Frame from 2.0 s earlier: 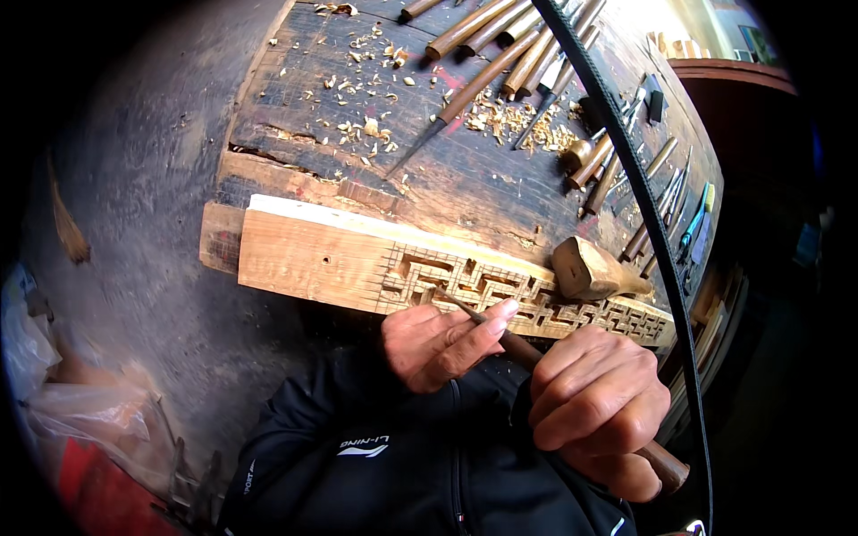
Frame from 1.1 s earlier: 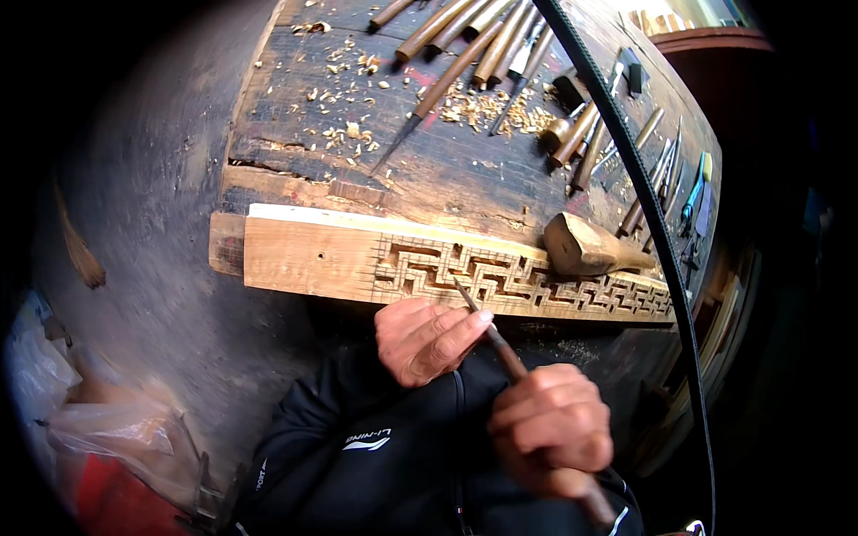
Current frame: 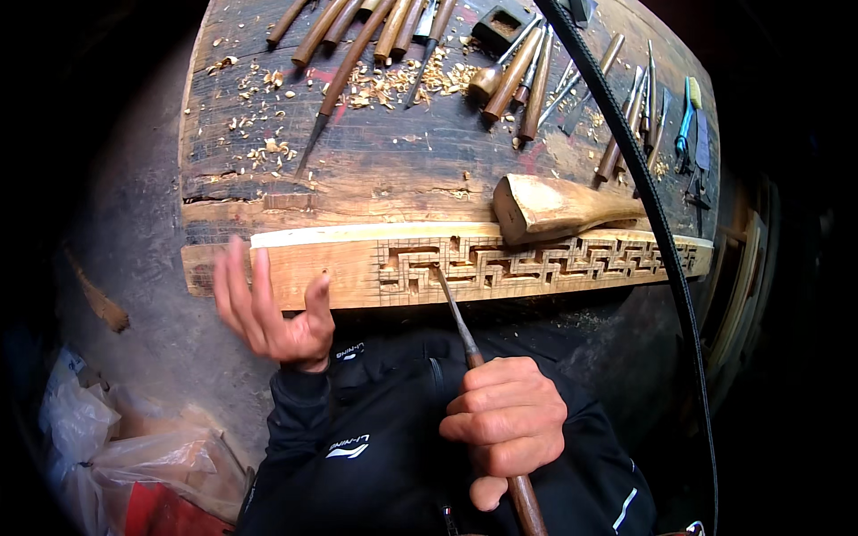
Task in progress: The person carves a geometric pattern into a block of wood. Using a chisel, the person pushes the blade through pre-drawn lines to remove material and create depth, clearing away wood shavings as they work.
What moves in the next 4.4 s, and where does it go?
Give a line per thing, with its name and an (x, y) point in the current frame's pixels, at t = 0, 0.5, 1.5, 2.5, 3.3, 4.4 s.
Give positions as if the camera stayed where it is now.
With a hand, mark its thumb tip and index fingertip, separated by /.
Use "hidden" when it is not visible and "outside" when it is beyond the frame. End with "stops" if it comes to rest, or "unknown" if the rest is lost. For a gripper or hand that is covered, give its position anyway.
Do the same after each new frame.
wood-handled carving chisel: (488, 393) (479, 389) (475, 364) (492, 398) (480, 379) (560, 412)
left hand: (324, 265)/(259, 245) (430, 331)/(458, 306) (451, 322)/(453, 297) (413, 328)/(453, 302) (424, 334)/(451, 296) (439, 331)/(426, 314)
right hand: (470, 513)/(483, 437) (477, 512)/(476, 439) (482, 497)/(483, 430) (483, 495)/(483, 439) (474, 485)/(480, 426) (584, 495)/(547, 437)

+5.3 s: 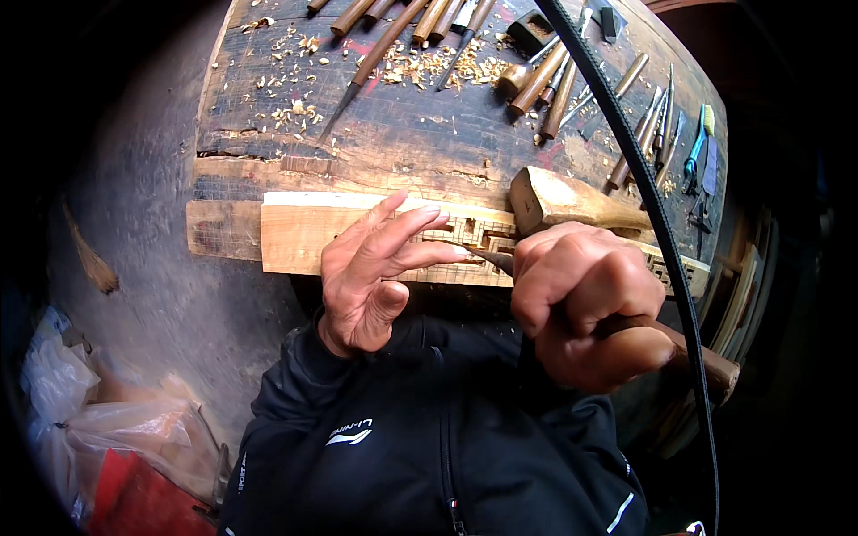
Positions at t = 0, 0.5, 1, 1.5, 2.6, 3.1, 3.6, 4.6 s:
wood-handled carving chisel: (583, 308) (557, 280) (500, 259) (444, 240) (409, 233) (424, 242) (538, 285) (555, 312)
left hand: (406, 305)/(425, 203) (390, 300)/(417, 189) (373, 273)/(417, 207) (371, 272)/(399, 205) (375, 258)/(395, 199) (380, 269)/(405, 225) (403, 256)/(416, 193) (489, 324)/(480, 260)
right hand: (680, 386)/(574, 325) (583, 241)/(537, 284) (420, 189)/(454, 264) (343, 210)/(411, 263) (314, 213)/(387, 251) (325, 224)/(375, 257) (519, 246)/(510, 281) (657, 396)/(582, 367)

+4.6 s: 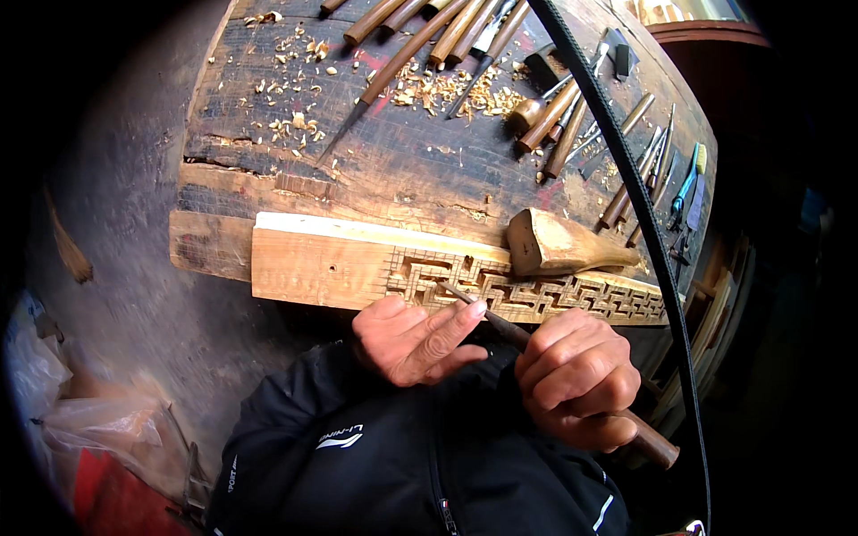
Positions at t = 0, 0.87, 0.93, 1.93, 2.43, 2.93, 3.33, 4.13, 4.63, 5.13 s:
wood-handled carving chisel: (552, 362) (499, 388) (504, 387) (470, 403) (496, 423) (499, 398) (498, 395) (491, 394) (481, 414) (495, 410)
left hand: (477, 354)/(478, 299) (456, 320)/(453, 291) (460, 320)/(455, 291) (450, 322)/(445, 302) (464, 331)/(480, 319) (451, 313)/(462, 300) (451, 311)/(459, 299) (451, 309)/(456, 285) (448, 316)/(452, 285) (449, 321)/(457, 298)
right hand: (639, 443)/(571, 409) (508, 437)/(492, 398) (524, 430)/(493, 394) (457, 479)/(456, 411) (487, 514)/(494, 463) (521, 528)/(501, 439) (521, 533)/(508, 438) (476, 510)/(489, 427) (422, 447)/(469, 420) (475, 489)/(494, 431)

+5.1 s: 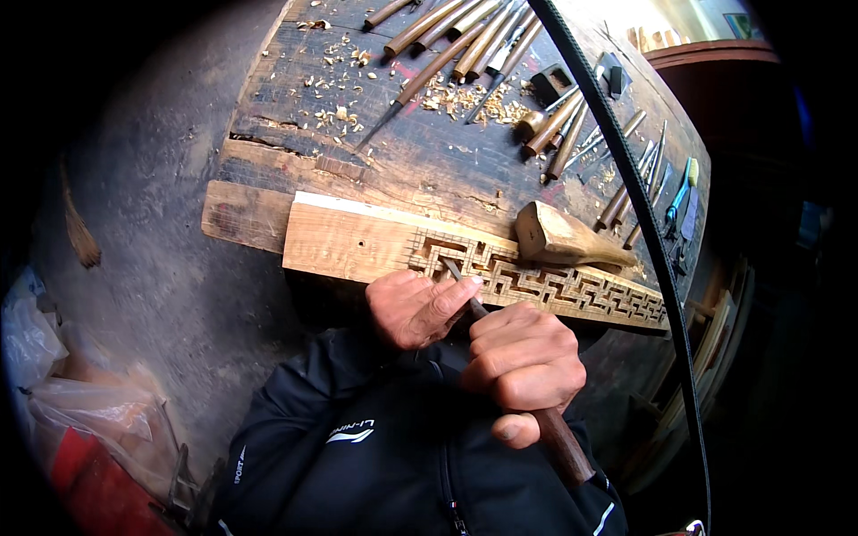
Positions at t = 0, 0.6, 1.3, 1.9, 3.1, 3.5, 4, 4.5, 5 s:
wood-handled carving chisel: (512, 362) (506, 327) (521, 350) (536, 316) (467, 300) (511, 278) (472, 277) (466, 343) (513, 387)
left hand: (462, 306)/(472, 278) (463, 302)/(468, 264) (459, 305)/(478, 277) (474, 301)/(471, 273) (465, 303)/(445, 265) (465, 306)/(474, 264) (462, 304)/(453, 261) (474, 308)/(449, 276) (487, 354)/(511, 336)
right hand: (498, 437)/(510, 391) (482, 387)/(505, 363) (508, 437)/(522, 393) (652, 428)/(579, 362) (480, 410)/(475, 356) (607, 344)/(561, 337) (508, 347)/(505, 336) (482, 409)/(468, 364) (511, 485)/(512, 433)

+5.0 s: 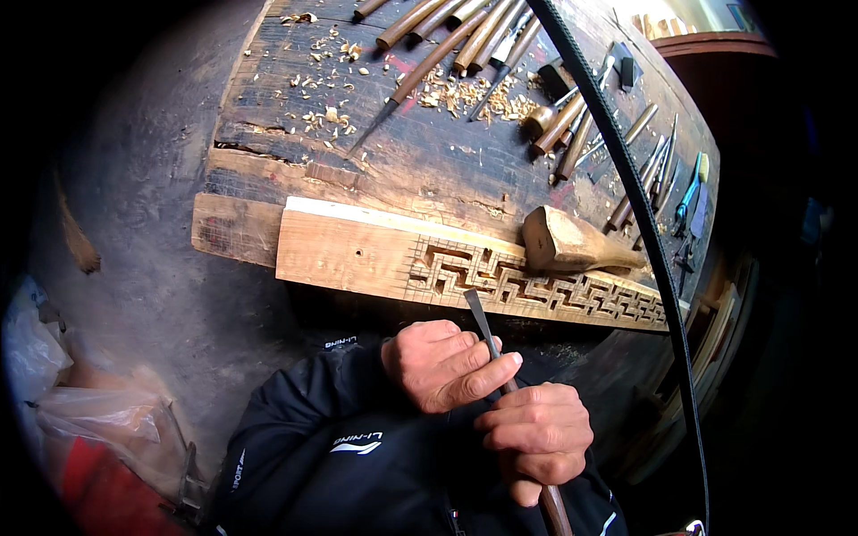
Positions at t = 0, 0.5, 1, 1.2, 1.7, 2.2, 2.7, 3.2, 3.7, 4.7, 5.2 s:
wood-handled carving chisel: (517, 409) (554, 382) (541, 358) (533, 361) (492, 354) (543, 369) (522, 353) (515, 352) (473, 379) (494, 414) (571, 396)
left hand: (492, 367)/(516, 353) (452, 344)/(451, 311) (379, 325)/(425, 220) (381, 330)/(427, 223) (372, 315)/(410, 219) (370, 296)/(397, 201) (376, 301)/(401, 208) (383, 298)/(408, 213) (369, 296)/(389, 207) (469, 352)/(487, 339) (501, 356)/(534, 335)
right hand: (511, 508)/(514, 453) (621, 471)/(551, 426) (624, 483)/(544, 390) (618, 472)/(541, 377) (488, 455)/(505, 375) (572, 433)/(544, 380) (581, 425)/(549, 370) (564, 423)/(540, 367) (441, 441)/(473, 390) (495, 522)/(484, 455) (633, 484)/(582, 443)

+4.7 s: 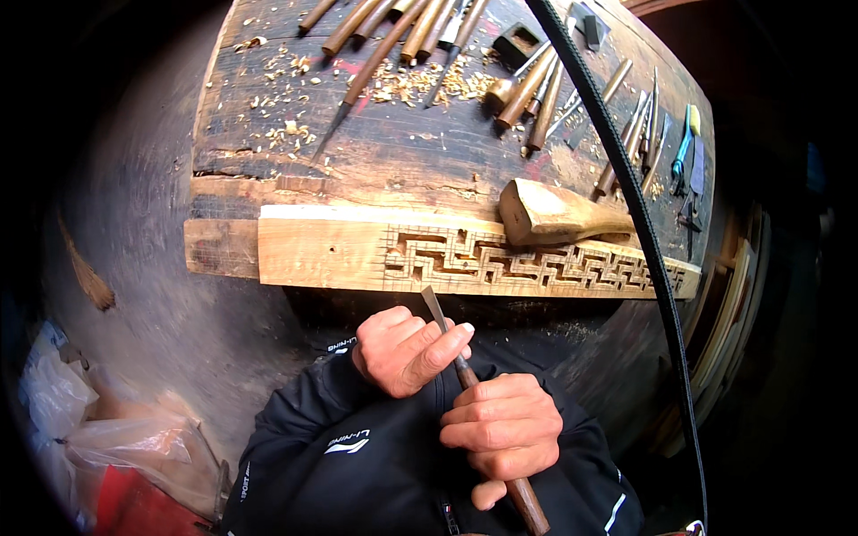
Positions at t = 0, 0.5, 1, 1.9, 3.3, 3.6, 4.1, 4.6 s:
wood-handled carving chisel: (480, 402) (560, 377) (579, 330) (562, 316) (550, 317) (547, 319) (514, 349) (563, 350)
left hand: (459, 340)/(469, 325) (493, 341)/(518, 316) (519, 321)/(527, 286) (492, 314)/(505, 288) (493, 303)/(496, 276) (494, 302)/(493, 276) (488, 308)/(500, 283) (493, 326)/(512, 302)
right hand: (484, 515)/(476, 445) (635, 471)/(577, 427) (682, 397)/(610, 372) (666, 386)/(594, 364) (657, 375)/(576, 351) (638, 400)/(568, 361) (534, 425)/(504, 377) (626, 447)/(581, 410)

